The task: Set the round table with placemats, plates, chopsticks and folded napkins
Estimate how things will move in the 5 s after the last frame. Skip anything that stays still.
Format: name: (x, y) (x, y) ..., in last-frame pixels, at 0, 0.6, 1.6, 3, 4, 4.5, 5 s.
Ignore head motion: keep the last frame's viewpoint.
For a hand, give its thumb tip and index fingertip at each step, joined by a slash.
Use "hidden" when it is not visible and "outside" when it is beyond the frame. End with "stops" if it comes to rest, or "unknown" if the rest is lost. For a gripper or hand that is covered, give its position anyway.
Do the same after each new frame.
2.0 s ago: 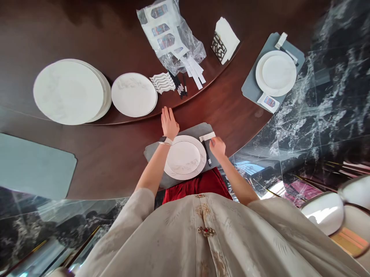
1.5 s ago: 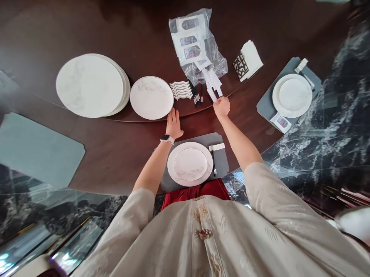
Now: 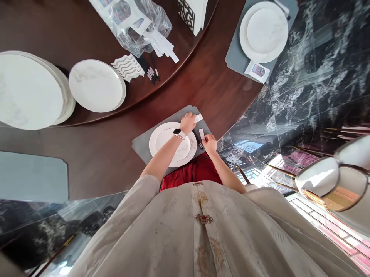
narrow white paper sachet: (202, 135) (201, 131) (206, 124) (201, 134) stops
printed wet wipe packet: (120, 12) (120, 12) (120, 12) (120, 12) (120, 12) (138, 26) (149, 162)
left hand: (194, 123)/(195, 119) (184, 120)/(187, 114) (186, 126)/(189, 123) (179, 125)/(181, 118) (152, 145)/(150, 138) (154, 149)/(154, 143) (148, 199)/(145, 193)
right hand: (204, 139)/(204, 139) (209, 130)/(205, 130) (205, 131)/(208, 127) (203, 143)/(204, 142) (126, 22)/(126, 17) (135, 17)/(139, 25) (152, 169)/(155, 169)

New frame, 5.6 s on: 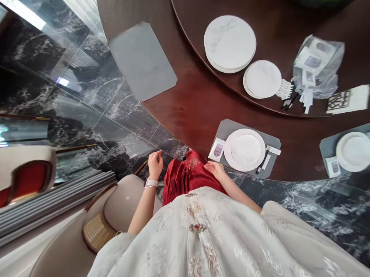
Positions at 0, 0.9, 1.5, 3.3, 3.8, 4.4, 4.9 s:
large white plate: (230, 42) (205, 24) (188, 11) (141, 63) (138, 57) stops
small white plate: (263, 78) (263, 78) (236, 70) (140, 64) stops
white wavy chopstick rest: hidden hidden hidden hidden (218, 53) (211, 56) (162, 83)
dark wooden turntable: (283, 35) outside outside outside outside outside outside
right hand: (210, 160)/(211, 161) (207, 85)/(205, 85) (221, 56)/(213, 58) (149, 70)/(156, 76) (161, 70)/(164, 75) (205, 59)/(205, 63) (162, 89)/(166, 87)

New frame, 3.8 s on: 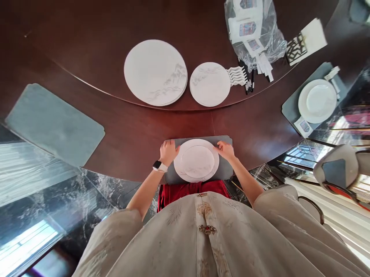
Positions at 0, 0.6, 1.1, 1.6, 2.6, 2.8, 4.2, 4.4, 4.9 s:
white wavy chopstick rest: (238, 83) (235, 91) (226, 147) stops
black chopsticks: (253, 80) (253, 80) (253, 80) (253, 80) (234, 109) (231, 114) (221, 158) (222, 159) (221, 162)
dark wooden turntable: (191, 27) (189, 29) (187, 42) (180, 28) (177, 21) stops
left hand: (183, 147)/(177, 142) (189, 125)/(179, 103) (172, 121)/(166, 101) (168, 120)/(158, 100) (174, 130)/(170, 116) (204, 140)/(208, 135) (214, 144)/(220, 136) (199, 130)/(195, 115) (193, 128)/(182, 109)
right hand: (216, 144)/(218, 142) (233, 99)/(233, 99) (231, 150)/(230, 146) (234, 123)/(233, 121) unknown

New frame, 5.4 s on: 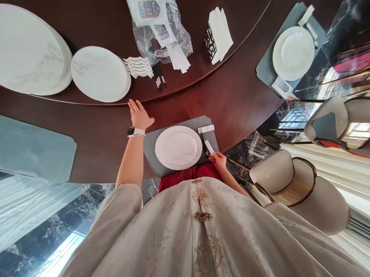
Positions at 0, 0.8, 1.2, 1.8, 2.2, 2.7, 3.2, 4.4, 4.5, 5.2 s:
printed wet wipe packet: (148, 10) (148, 10) (148, 10) (161, 133) (152, 164) (160, 168) (161, 167) (157, 170) stops
large white plate: (30, 49) (30, 49) (30, 49) (30, 49) (30, 49) (30, 49) (30, 49) (0, 66) outside (15, 154)
small white plate: (100, 74) (100, 74) (100, 74) (100, 74) (100, 74) (100, 74) (100, 74) (100, 74) (100, 74) (55, 115)
dark wooden turntable: (107, 23) (107, 23) (107, 23) (107, 23) (107, 23) (107, 23) (107, 23) outside outside outside
left hand: (153, 120)/(137, 101) (154, 118)/(136, 101) (152, 119)/(137, 102) (146, 139)/(149, 143) (158, 170)/(162, 172) (163, 179)/(165, 183) (117, 198)/(122, 196) outside outside outside
right hand: (213, 151)/(213, 153) (151, 40)/(157, 42) (153, 39)/(159, 36) (160, 132)/(168, 133) (176, 159)/(177, 159) (160, 175)/(146, 164) (161, 172)/(153, 160) (46, 111)/(52, 99) (36, 99)/(48, 96) (36, 137)/(47, 138)

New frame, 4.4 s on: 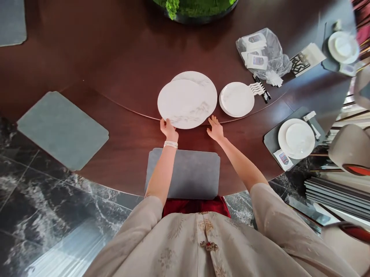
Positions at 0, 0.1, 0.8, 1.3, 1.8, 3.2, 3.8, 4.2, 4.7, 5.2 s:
large white plate: (184, 104) (175, 108) (183, 172) (184, 177) (185, 176) stops
small white plate: (238, 99) (238, 99) (220, 127) (187, 176) (184, 175) stops
white wavy chopstick rest: hidden hidden hidden hidden (235, 108) (214, 124) (213, 167) stops
black chopsticks: hidden hidden hidden hidden (224, 118) (224, 118) (224, 118) (224, 118) (204, 106) (200, 126)
dark wooden turntable: (197, 46) (194, 62) (194, 62) (194, 62) (194, 62) (183, 55) (181, 69) (179, 67) (175, 54) (171, 55)
left hand: (167, 116)/(169, 117) (160, 119)/(160, 119) (164, 181)/(163, 179) (171, 186)/(168, 187) (170, 183)/(166, 186) (173, 126)/(161, 113) (162, 124)/(149, 113) (161, 125)/(147, 112) (157, 125)/(144, 111) unknown
right hand: (208, 127)/(208, 118) (211, 118)/(210, 116) (226, 142)/(226, 143) (200, 168)/(203, 171) (200, 171)/(205, 167) (214, 127)/(215, 126) (219, 170)/(216, 165) (220, 170)/(218, 164) (211, 109)/(213, 110) (202, 136)/(204, 137)

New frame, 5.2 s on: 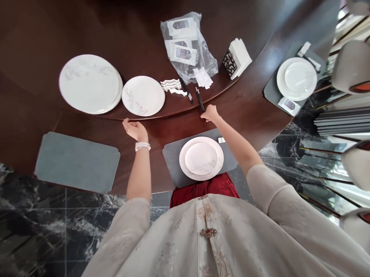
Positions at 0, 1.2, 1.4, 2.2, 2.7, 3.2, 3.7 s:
black chopsticks: (201, 102) (235, 153) (233, 152) (227, 151) (223, 152) stops
narrow white paper sachet: hidden hidden hidden (204, 79) (204, 79) (199, 82) (230, 145)
right hand: (203, 116)/(205, 116) (229, 163)/(228, 161) (228, 162)/(227, 160) (227, 162)/(226, 160) (226, 150)/(225, 149) (201, 90)/(203, 89) (231, 148)/(232, 150)

